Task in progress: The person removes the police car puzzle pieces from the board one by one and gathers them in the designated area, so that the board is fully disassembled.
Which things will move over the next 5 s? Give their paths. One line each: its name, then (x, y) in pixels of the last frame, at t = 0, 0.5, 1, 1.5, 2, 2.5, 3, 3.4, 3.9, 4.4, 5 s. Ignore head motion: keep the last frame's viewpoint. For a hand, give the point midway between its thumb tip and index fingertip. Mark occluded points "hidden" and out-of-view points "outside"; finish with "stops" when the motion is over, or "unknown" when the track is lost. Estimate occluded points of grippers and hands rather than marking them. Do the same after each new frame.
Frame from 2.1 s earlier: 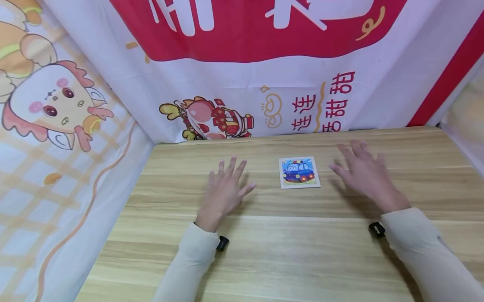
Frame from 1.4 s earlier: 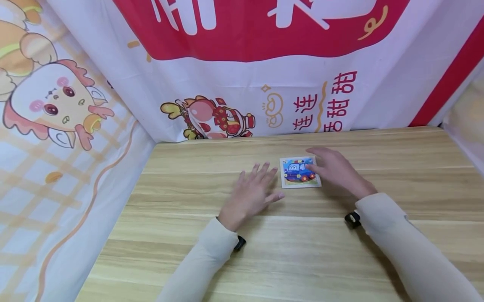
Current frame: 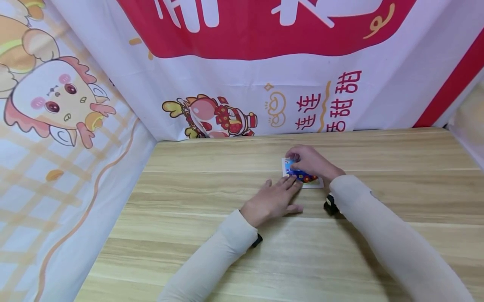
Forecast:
light blue corner puzzle piece: (289, 164) (289, 164) (289, 164) (289, 164) (289, 164) (290, 163) (290, 162) (289, 162) (289, 161) (291, 159) (312, 153)
right hand: (284, 162) (284, 163) (283, 163) (284, 163) (285, 163) (283, 163) (284, 163) (284, 162) (284, 161) (286, 157) (307, 150)

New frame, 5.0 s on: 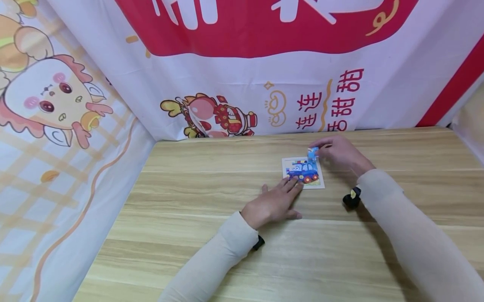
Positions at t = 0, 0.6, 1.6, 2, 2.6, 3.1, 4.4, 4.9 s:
light blue corner puzzle piece: (313, 153) (335, 148) (338, 146) stops
right hand: (308, 149) (330, 144) (334, 144) (335, 145) (337, 145) (337, 143) (294, 158) (291, 162)

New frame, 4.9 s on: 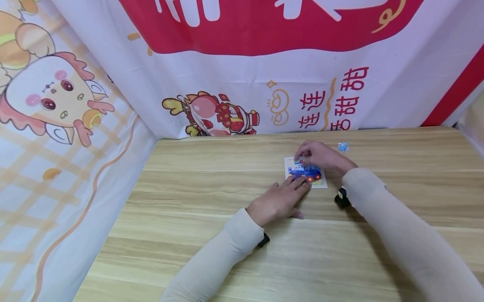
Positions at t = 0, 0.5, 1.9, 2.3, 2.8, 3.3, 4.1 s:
right hand: (294, 161) (295, 162) (295, 161) (296, 161) (295, 162) (295, 160) (302, 152)

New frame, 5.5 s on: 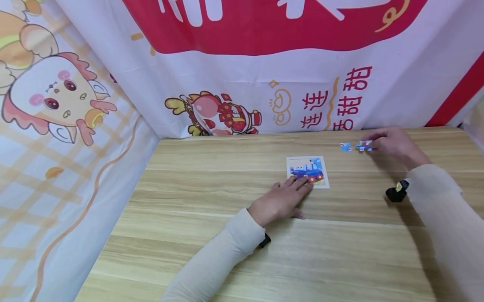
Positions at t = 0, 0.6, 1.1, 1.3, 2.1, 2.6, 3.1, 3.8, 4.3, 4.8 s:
right hand: (362, 142) (365, 142) (365, 143) (365, 143) (365, 143) (365, 143) (366, 142) (343, 143) (318, 152) (307, 158)

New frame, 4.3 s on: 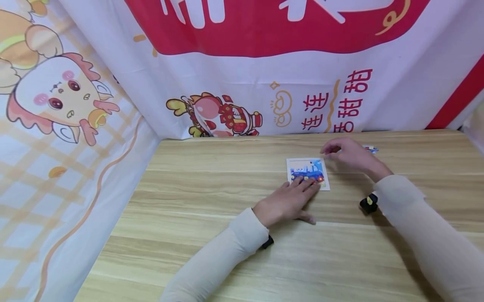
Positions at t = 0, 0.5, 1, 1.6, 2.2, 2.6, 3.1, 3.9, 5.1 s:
right hand: (319, 154) (307, 159) (308, 164) (309, 167) (309, 167) (310, 167) (310, 166) (308, 164) (307, 162)

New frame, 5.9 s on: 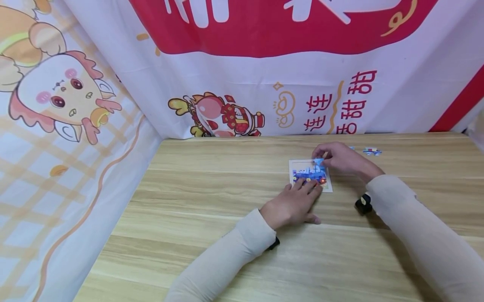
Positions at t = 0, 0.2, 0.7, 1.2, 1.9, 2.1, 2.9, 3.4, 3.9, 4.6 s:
blue puzzle piece with sky and car window: (318, 164) (318, 164) (318, 163) (320, 163) (354, 155) (369, 152) (393, 152) stops
right hand: (311, 161) (311, 161) (312, 160) (314, 157) (348, 151) (363, 147) (391, 146) stops

